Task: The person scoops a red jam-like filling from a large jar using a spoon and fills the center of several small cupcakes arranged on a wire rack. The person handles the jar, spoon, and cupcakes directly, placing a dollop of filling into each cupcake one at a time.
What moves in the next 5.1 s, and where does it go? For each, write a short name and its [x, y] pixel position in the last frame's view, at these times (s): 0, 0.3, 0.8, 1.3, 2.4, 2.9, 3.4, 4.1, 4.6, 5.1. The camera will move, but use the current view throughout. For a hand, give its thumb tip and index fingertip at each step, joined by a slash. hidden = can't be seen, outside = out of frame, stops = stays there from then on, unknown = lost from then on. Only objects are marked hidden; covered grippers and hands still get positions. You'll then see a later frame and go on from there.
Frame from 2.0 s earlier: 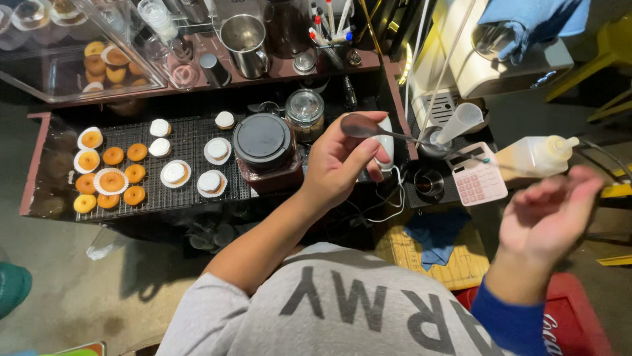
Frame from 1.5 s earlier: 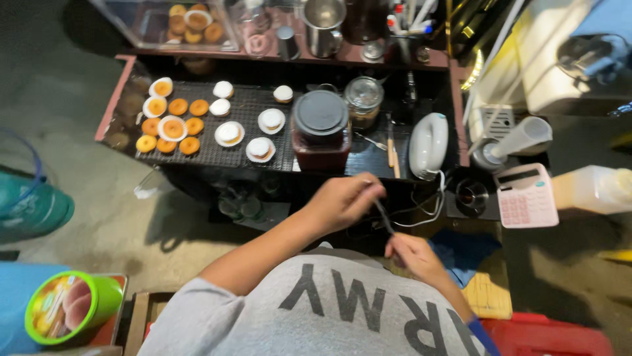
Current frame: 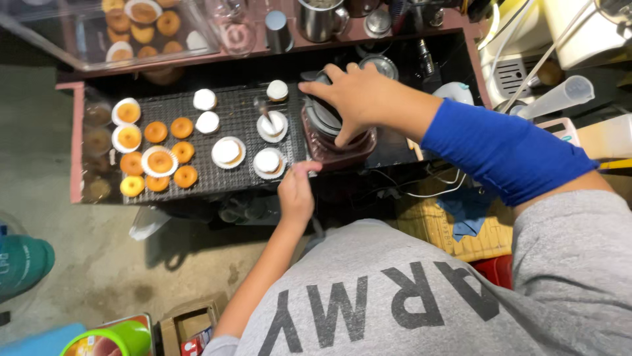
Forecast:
long metal spoon with fork end: [289, 166] [264, 180] [278, 174] [272, 184] [259, 167] [252, 174] [244, 176] [266, 162] [269, 163] [275, 162]
round black jar lid: [334, 107] [420, 102] [402, 139] [401, 130] stops
long jam-coated serving spoon: hidden hidden hidden hidden [360, 121] [344, 127] [357, 139] [379, 131] [381, 124] [360, 121]
left hand: [299, 167]/[316, 168] [282, 183]/[301, 185] [297, 178]/[316, 186] [289, 185]/[308, 191] [270, 172]/[289, 184] [260, 181]/[281, 193] [254, 184]/[275, 196] [266, 176]/[266, 182] [270, 177]/[272, 183] [274, 176]/[276, 181]
right hand: [346, 146]/[309, 81] [409, 147]/[411, 64] [391, 167]/[404, 111] [378, 153]/[369, 144] [383, 119]/[385, 112] [350, 123]/[352, 120] [365, 123]/[367, 131] [405, 106]/[403, 119] [427, 98]/[423, 112] [369, 125]/[375, 122]

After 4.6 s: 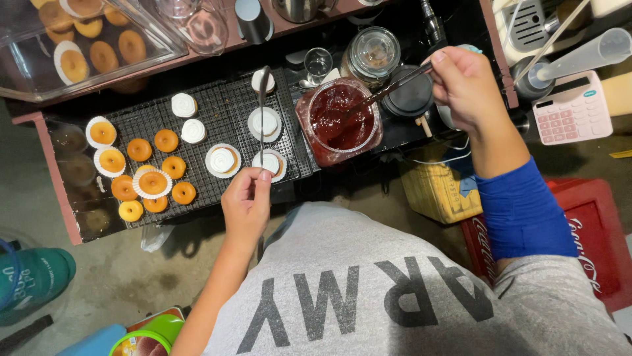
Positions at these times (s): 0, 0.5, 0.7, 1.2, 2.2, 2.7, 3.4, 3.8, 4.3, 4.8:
long jam-coated serving spoon: [383, 92] [361, 105] [363, 106] [368, 107] [377, 88] [364, 97] [350, 106] [362, 95] [366, 107] [373, 96]
right hand: [436, 55]/[432, 72] [373, 110]/[380, 105] [341, 114]/[350, 109] [384, 76]/[386, 91] [416, 64]/[415, 70] [329, 108]/[328, 101] [357, 81]/[360, 94] [385, 66]/[387, 70] [386, 73]/[387, 88] [409, 64]/[412, 69]

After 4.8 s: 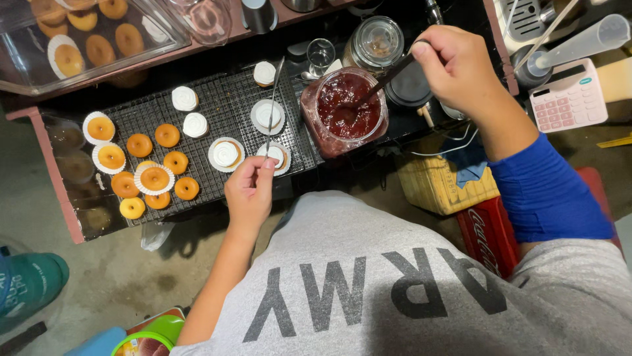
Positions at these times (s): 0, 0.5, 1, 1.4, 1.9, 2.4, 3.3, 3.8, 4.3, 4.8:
long jam-coated serving spoon: [381, 84] [378, 94] [379, 88] [387, 89] [376, 95] [378, 98] [364, 108] [381, 93] [396, 70] hidden
right hand: [418, 50]/[420, 56] [401, 60]/[400, 78] [424, 54]/[420, 70] [434, 67]/[432, 72] [392, 62]/[400, 75] [414, 66]/[411, 81] [379, 91]/[378, 93] [406, 66]/[404, 81] [446, 37]/[438, 55] [359, 118]/[351, 109]

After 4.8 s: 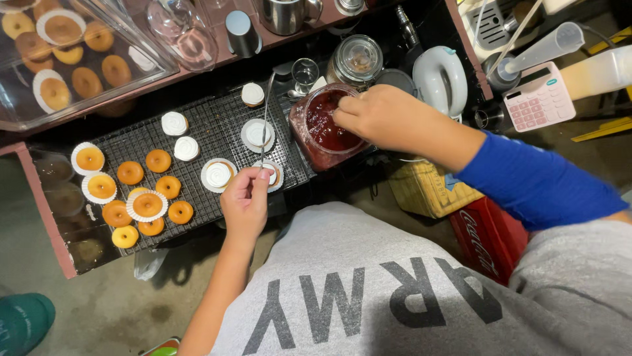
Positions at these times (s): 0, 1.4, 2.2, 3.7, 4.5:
long metal spoon with fork end: [263, 158] [250, 164] [232, 171] [259, 159] [287, 170]
long jam-coated serving spoon: hidden [351, 105] [370, 91] [363, 105] [398, 80]
left hand: [264, 173]/[269, 174] [252, 181]/[257, 182] [232, 191]/[238, 192] [266, 176]/[270, 176] [288, 185]/[294, 182]
right hand: [352, 125]/[344, 117] [370, 75]/[373, 82] [409, 75]/[411, 83] [406, 79]/[399, 92] [461, 56]/[450, 72]

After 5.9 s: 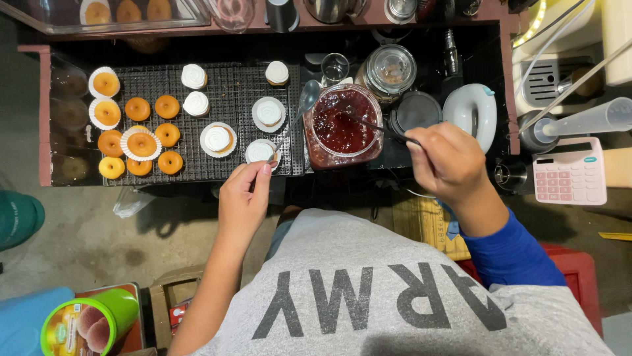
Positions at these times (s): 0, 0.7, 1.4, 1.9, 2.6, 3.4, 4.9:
long metal spoon with fork end: [274, 155] [249, 161] [238, 158] [235, 158] [249, 166] [230, 147] hidden
long jam-coated serving spoon: [380, 129] [385, 110] [422, 102] [413, 111] [408, 109] [405, 120] [401, 113]
left hand: [267, 167]/[272, 162] [245, 168]/[243, 165] [234, 165]/[231, 163] [232, 166]/[229, 164] [245, 173]/[242, 172] [226, 155]/[222, 155] unknown
right hand: [411, 139]/[411, 134] [442, 87]/[431, 104] [499, 92]/[485, 107] [484, 101]/[470, 118] [461, 114]/[453, 123] [473, 124]/[457, 132] [448, 121]/[434, 129]

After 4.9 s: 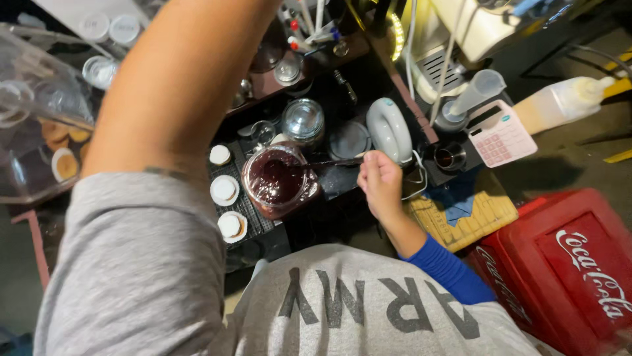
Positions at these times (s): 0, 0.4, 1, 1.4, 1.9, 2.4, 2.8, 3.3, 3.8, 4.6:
long jam-coated serving spoon: [328, 163] [324, 167] [334, 177] [301, 168] [322, 168] [347, 170] [347, 172] [342, 177] [286, 193] [276, 200]
right hand: [368, 156]/[361, 166] [371, 155]/[364, 167] [377, 163]/[373, 177] [328, 138]/[335, 146] [355, 137]/[360, 151] [384, 164]/[381, 174] [391, 173]/[383, 183] [388, 177]/[379, 189] [328, 188]/[324, 201] [307, 198]/[305, 206]

